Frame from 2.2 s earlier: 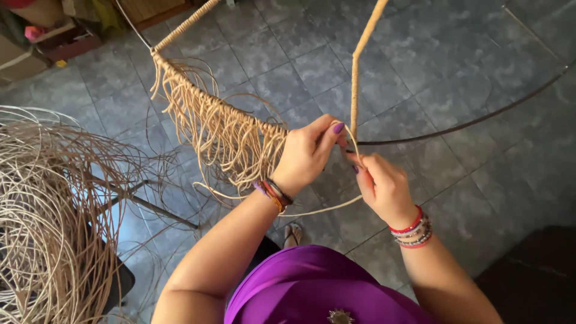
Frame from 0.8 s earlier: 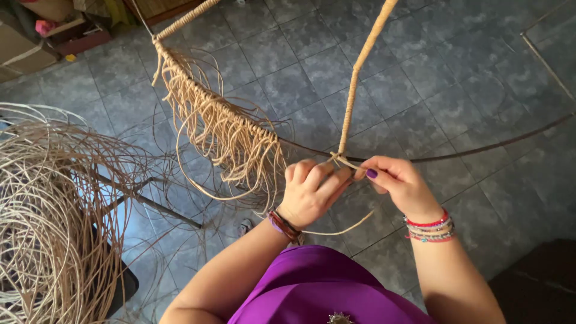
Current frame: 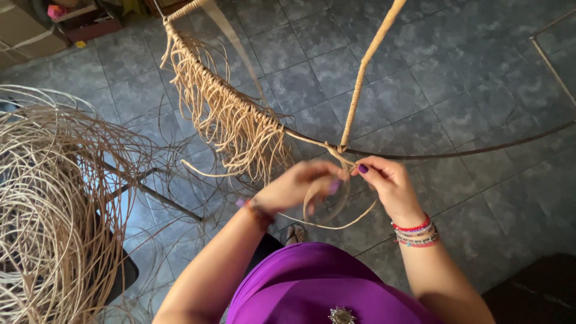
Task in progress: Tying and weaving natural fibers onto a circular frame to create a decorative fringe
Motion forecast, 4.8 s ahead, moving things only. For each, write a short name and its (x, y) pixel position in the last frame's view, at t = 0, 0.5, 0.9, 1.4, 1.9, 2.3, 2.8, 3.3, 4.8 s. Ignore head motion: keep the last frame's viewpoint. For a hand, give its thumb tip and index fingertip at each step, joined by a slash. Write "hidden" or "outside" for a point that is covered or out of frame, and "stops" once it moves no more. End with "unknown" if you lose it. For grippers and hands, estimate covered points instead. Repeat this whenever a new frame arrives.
tan fiber strand: (342, 162) (348, 159) (346, 157) (346, 153) (345, 153) (349, 151) (351, 152) (334, 156) (310, 171)
left hand: (336, 186)/(346, 180) (354, 198)/(352, 206) (357, 203)/(357, 213) (365, 173)/(364, 186) (345, 219)/(333, 228) (362, 186)/(366, 194) (347, 208)/(338, 219) (318, 174)/(322, 141) (285, 67)/(282, 93)
right hand: (359, 166)/(351, 171) (355, 159)/(349, 155) (360, 156)/(354, 153) (362, 158)/(354, 153) (361, 156)/(354, 149) (360, 150)/(353, 145) (363, 151)/(356, 143) (345, 170)/(339, 167) (317, 206)/(306, 209)

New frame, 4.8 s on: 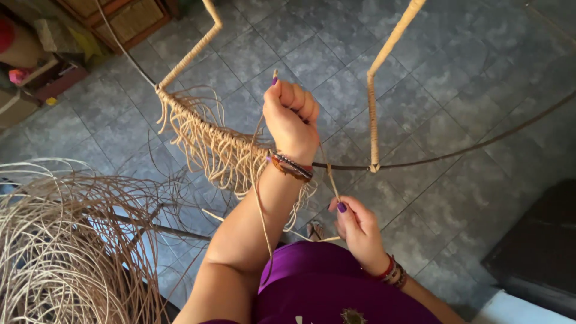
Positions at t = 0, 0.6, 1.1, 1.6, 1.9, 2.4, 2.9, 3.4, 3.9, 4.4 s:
tan fiber strand: (331, 178) (312, 179) (303, 180) (303, 179) (301, 206) (329, 180) stops
tan fiber strand: hidden hidden hidden hidden hidden hidden hidden hidden (28, 321) (80, 317)
left hand: (280, 85)/(284, 110) (275, 196)/(281, 220) (289, 219)/(290, 239) (306, 192)/(300, 199) (302, 227)/(302, 231) outside outside outside (19, 321)/(43, 281) (166, 312)/(161, 318)
right hand: (340, 206)/(331, 211) (344, 179)/(339, 177) (323, 159)/(323, 155) (334, 145)/(337, 144) (327, 168)/(322, 143) outside outside (100, 242)/(84, 240) (37, 320)/outside (97, 319)/(89, 303)

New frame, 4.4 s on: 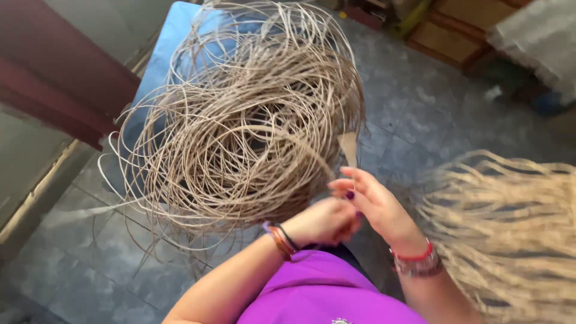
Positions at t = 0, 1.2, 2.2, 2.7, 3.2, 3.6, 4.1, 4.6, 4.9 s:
tan fiber strand: (326, 169) outside outside outside outside outside outside outside outside
left hand: (348, 233)/(347, 233) (457, 291)/(451, 313) outside outside outside outside outside outside (549, 265)/(557, 253)
right hand: (351, 192)/(342, 172) outside outside outside outside outside outside outside outside

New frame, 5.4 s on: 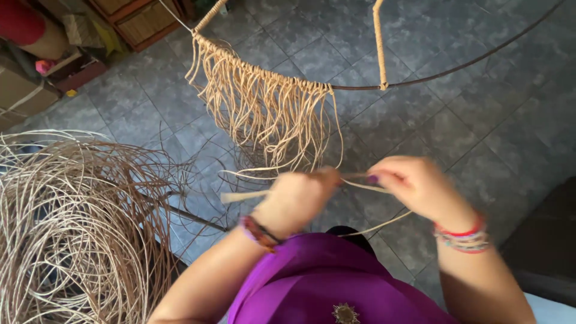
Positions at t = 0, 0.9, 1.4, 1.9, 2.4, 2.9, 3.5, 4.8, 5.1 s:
tan fiber strand: (356, 177) (366, 162) (360, 162) (348, 148) (325, 139) (377, 112) (353, 123) (378, 107) (372, 102)
left hand: (330, 186)/(327, 186) (309, 191)/(307, 168) (309, 192)/(310, 186) (323, 156)/(329, 151) (267, 147)/(274, 143) (308, 156)/(314, 146) (352, 121)/(346, 118) (370, 121)/(373, 111) (378, 113)/(379, 110)
right hand: (378, 175)/(371, 178) (421, 153)/(413, 160) (410, 145)/(409, 154) (373, 141)/(360, 144) (381, 139)/(372, 144) (421, 95)/(407, 98) (354, 95)/(344, 84) (391, 111)/(385, 110) (387, 109)/(380, 107)

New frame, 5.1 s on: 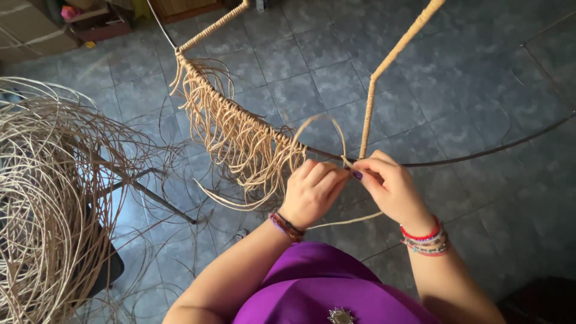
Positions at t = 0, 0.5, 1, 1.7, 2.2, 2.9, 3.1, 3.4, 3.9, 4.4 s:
tan fiber strand: (345, 162) (342, 167) (345, 159) (348, 162) (344, 156) (344, 158) (341, 154) (340, 154) (337, 159) (314, 177)
left hand: (345, 176)/(346, 173) (325, 181)/(331, 174) (361, 180)/(358, 196) (360, 212)/(357, 227) (357, 167)/(357, 185) (352, 221)/(340, 232) (354, 166)/(351, 187) (363, 175)/(355, 193) (295, 211)/(288, 201) (315, 121)/(304, 148)
right hand: (359, 173)/(353, 168) (349, 171)/(348, 168) (354, 162)/(346, 160) (353, 160)/(346, 157) (355, 161)/(345, 158) (354, 156)/(346, 157) (352, 155)/(345, 155) (352, 160)/(344, 160) (350, 164)/(342, 158) (325, 184)/(325, 176)

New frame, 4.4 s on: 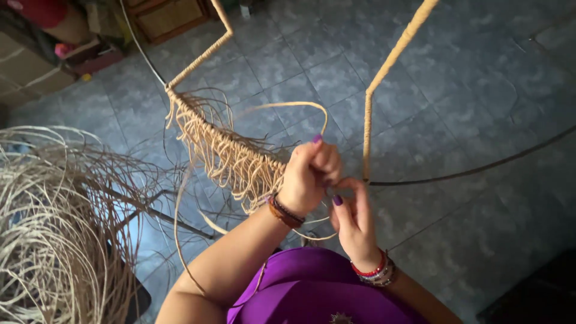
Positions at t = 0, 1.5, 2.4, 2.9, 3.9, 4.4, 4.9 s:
tan fiber strand: (326, 193) (308, 194) (312, 207) (255, 237) hidden hidden hidden
tan fiber strand: hidden hidden hidden hidden (142, 235) (72, 244) (45, 240)
left hand: (319, 141)/(311, 167) (272, 207)/(278, 228) (292, 210)/(299, 195) (184, 319)/(186, 309) (92, 286)/(98, 273) (20, 258)/(25, 235) (138, 233)/(148, 240)
right hand: (337, 198)/(336, 189) (322, 184)/(321, 180) (327, 175)/(320, 157) (230, 292)/(215, 270) (146, 237)/(140, 228) (95, 234)/(87, 231) (42, 254)/(28, 246)

